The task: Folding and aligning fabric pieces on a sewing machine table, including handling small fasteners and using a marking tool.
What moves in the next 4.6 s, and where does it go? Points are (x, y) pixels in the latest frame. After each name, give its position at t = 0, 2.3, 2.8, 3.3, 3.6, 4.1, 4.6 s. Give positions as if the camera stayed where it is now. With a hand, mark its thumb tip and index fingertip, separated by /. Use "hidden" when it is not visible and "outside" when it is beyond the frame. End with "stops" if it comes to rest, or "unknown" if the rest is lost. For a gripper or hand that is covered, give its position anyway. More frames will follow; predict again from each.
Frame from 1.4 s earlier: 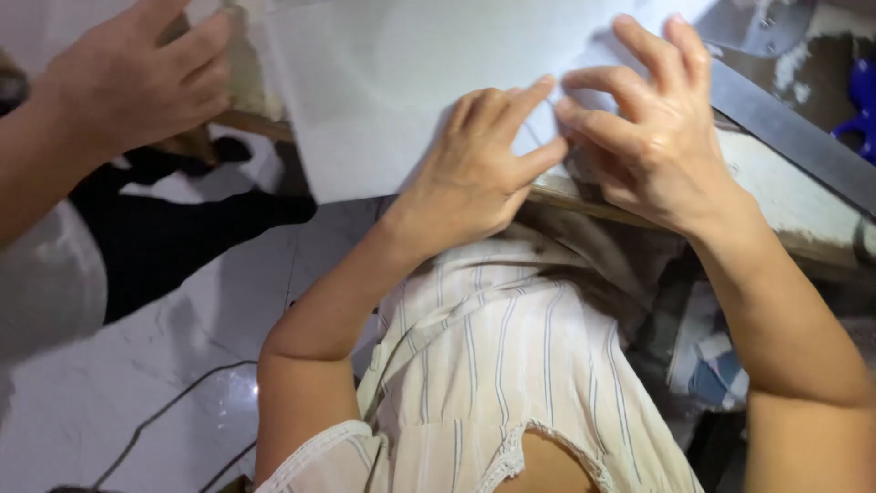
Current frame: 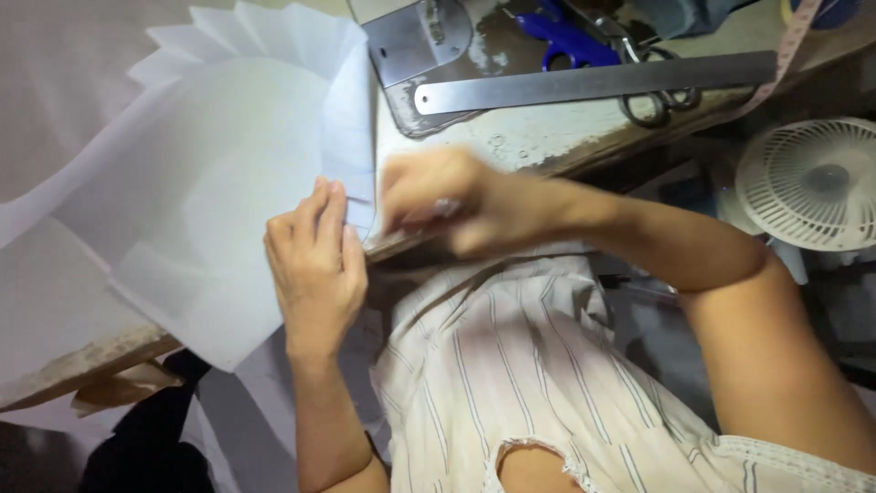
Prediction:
white pleated fabric piece: (219, 178) (229, 122) (228, 121) (222, 124) (215, 131) (220, 136) (224, 129)
pearl-headed pins: hidden hidden hidden hidden (509, 125) (498, 106) (501, 114)
left hand: (344, 228)/(339, 186) (337, 207)/(342, 168) stops
right hand: (395, 246)/(390, 245) (606, 19)/outside unknown

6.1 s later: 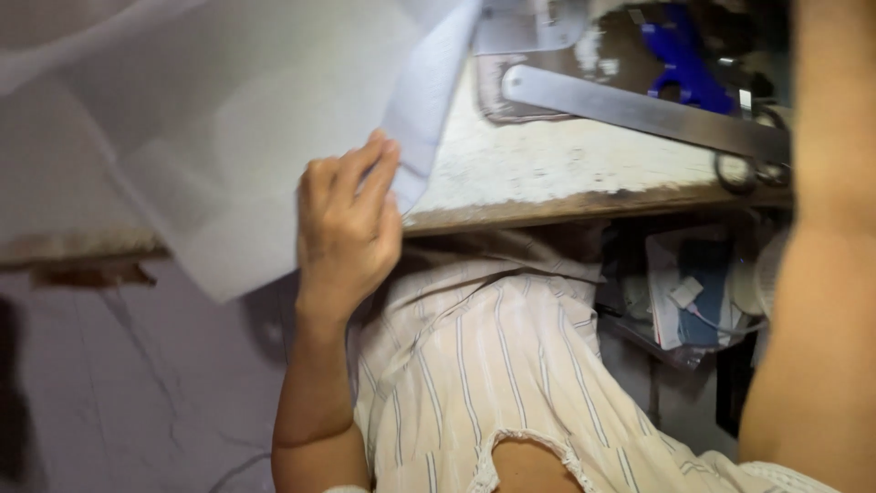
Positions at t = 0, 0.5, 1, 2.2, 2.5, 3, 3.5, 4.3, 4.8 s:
white pleated fabric piece: (260, 89) (270, 138) (264, 142) (278, 144) (282, 143) (280, 142) (284, 141) (269, 151) (265, 155)
left hand: (379, 194)/(392, 147) (384, 201)/(384, 150) (375, 195)/(371, 178) (373, 189)/(373, 183) (375, 186)/(376, 187) (380, 197)/(377, 181) (387, 202)/(380, 180) (389, 200)/(379, 168) (384, 184)/(375, 160)

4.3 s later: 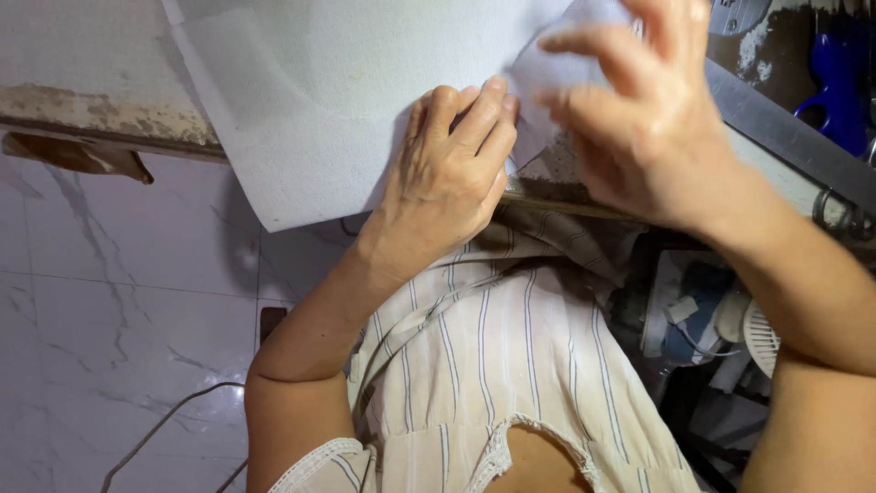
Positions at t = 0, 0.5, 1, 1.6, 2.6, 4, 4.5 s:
white pleated fabric piece: (381, 55) (381, 59) (381, 60) (390, 63) (426, 26) (437, 50) (416, 40)
left hand: (496, 152)/(505, 113) (506, 133)/(509, 103) (511, 137)/(509, 105) (510, 143)/(517, 107) (533, 110)/(495, 124) (524, 123)/(499, 123) (515, 112)/(486, 86)
right hand: (545, 93)/(543, 85) (532, 156)/(523, 133) (567, 169)/(549, 142) (550, 161)/(541, 137) (574, 73)/(546, 56) (549, 186)/(537, 157) (553, 192)/(538, 160)

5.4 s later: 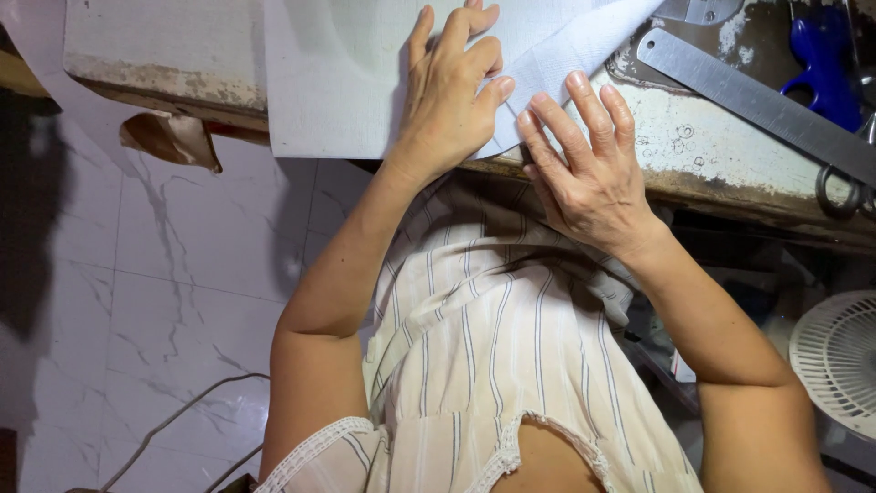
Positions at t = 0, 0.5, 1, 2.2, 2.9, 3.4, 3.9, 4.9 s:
white pleated fabric piece: (438, 21) (426, 38) (419, 53) (404, 65) (410, 57) (415, 51) stops
steel ruler: (791, 123) (791, 123) (805, 119) (729, 237) (724, 199) (795, 249) (723, 212) (686, 237)
right hand: (526, 163)/(523, 119) (526, 156)/(526, 121) (720, 66)/(742, 70) (560, 184)/(542, 141) (548, 133)/(539, 106) (584, 161)/(579, 129) (546, 129)/(544, 101) (521, 105)/(530, 85)

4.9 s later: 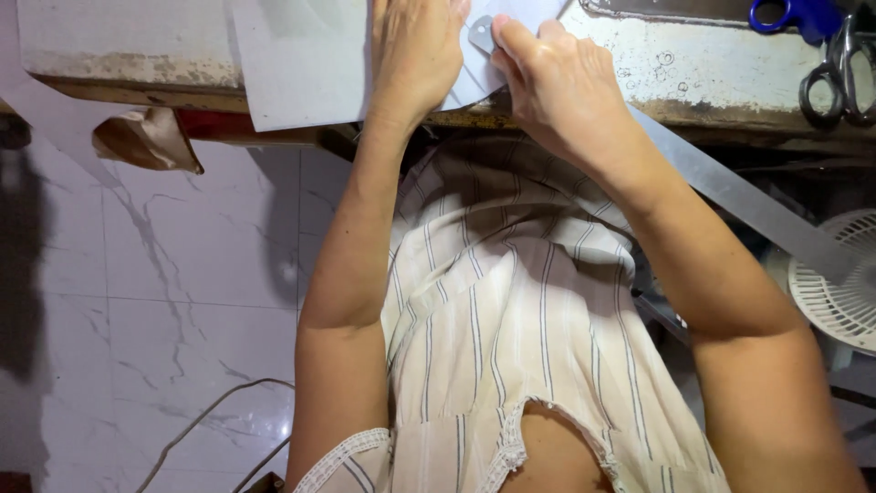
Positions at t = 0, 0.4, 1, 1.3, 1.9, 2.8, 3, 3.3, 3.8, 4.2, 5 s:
white pleated fabric piece: (385, 7) (386, 5) outside outside (417, 3) (411, 12) (412, 11) (410, 9) (419, 17) stops
steel ruler: (677, 155) (733, 157) (784, 43) stops
right hand: (497, 55)/(504, 34) (540, 93)/(534, 74) (658, 10)/outside (535, 55)/outside (536, 37)/(571, 16) (521, 37)/(550, 21) (522, 40)/(549, 26) (525, 40)/(551, 25) (524, 38)/(558, 28) (522, 39)/(562, 34) (523, 38)/(539, 38)

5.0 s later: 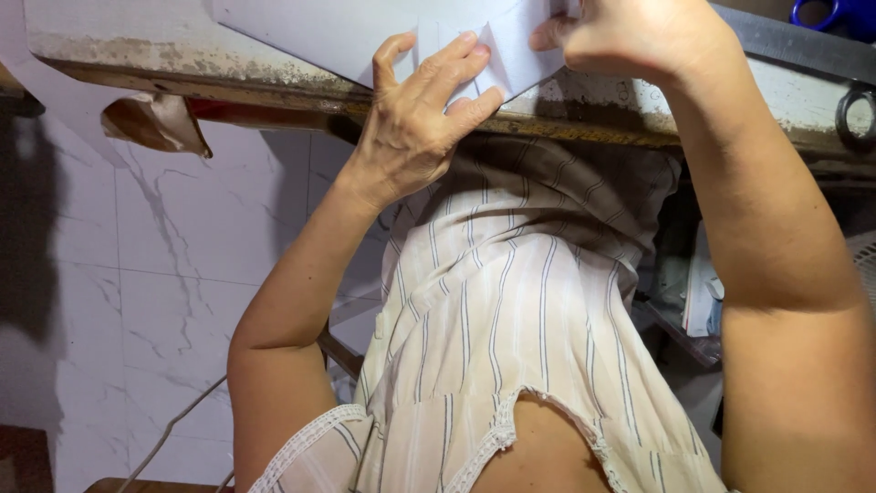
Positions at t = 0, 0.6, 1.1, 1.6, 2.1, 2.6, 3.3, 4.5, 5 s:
white pleated fabric piece: (431, 14) (434, 9) outside outside (364, 34) (356, 18) (347, 16) (348, 4) (345, 6)
left hand: (459, 84)/(496, 91) (446, 101)/(504, 93) (453, 96)/(500, 93) (466, 86)/(495, 98) (490, 94)/(515, 59) (476, 92)/(508, 59) (437, 18)/(467, 14) (445, 22)/(468, 18) (443, 20)/(456, 35)
right hand: (542, 38)/(560, 39) (542, 39)/(579, 36) (524, 40)/(552, 30) (527, 41)/(570, 21) outside (512, 25)/outside (521, 19)/(503, 3) (536, 20)/(500, 15) (540, 30)/(500, 22)

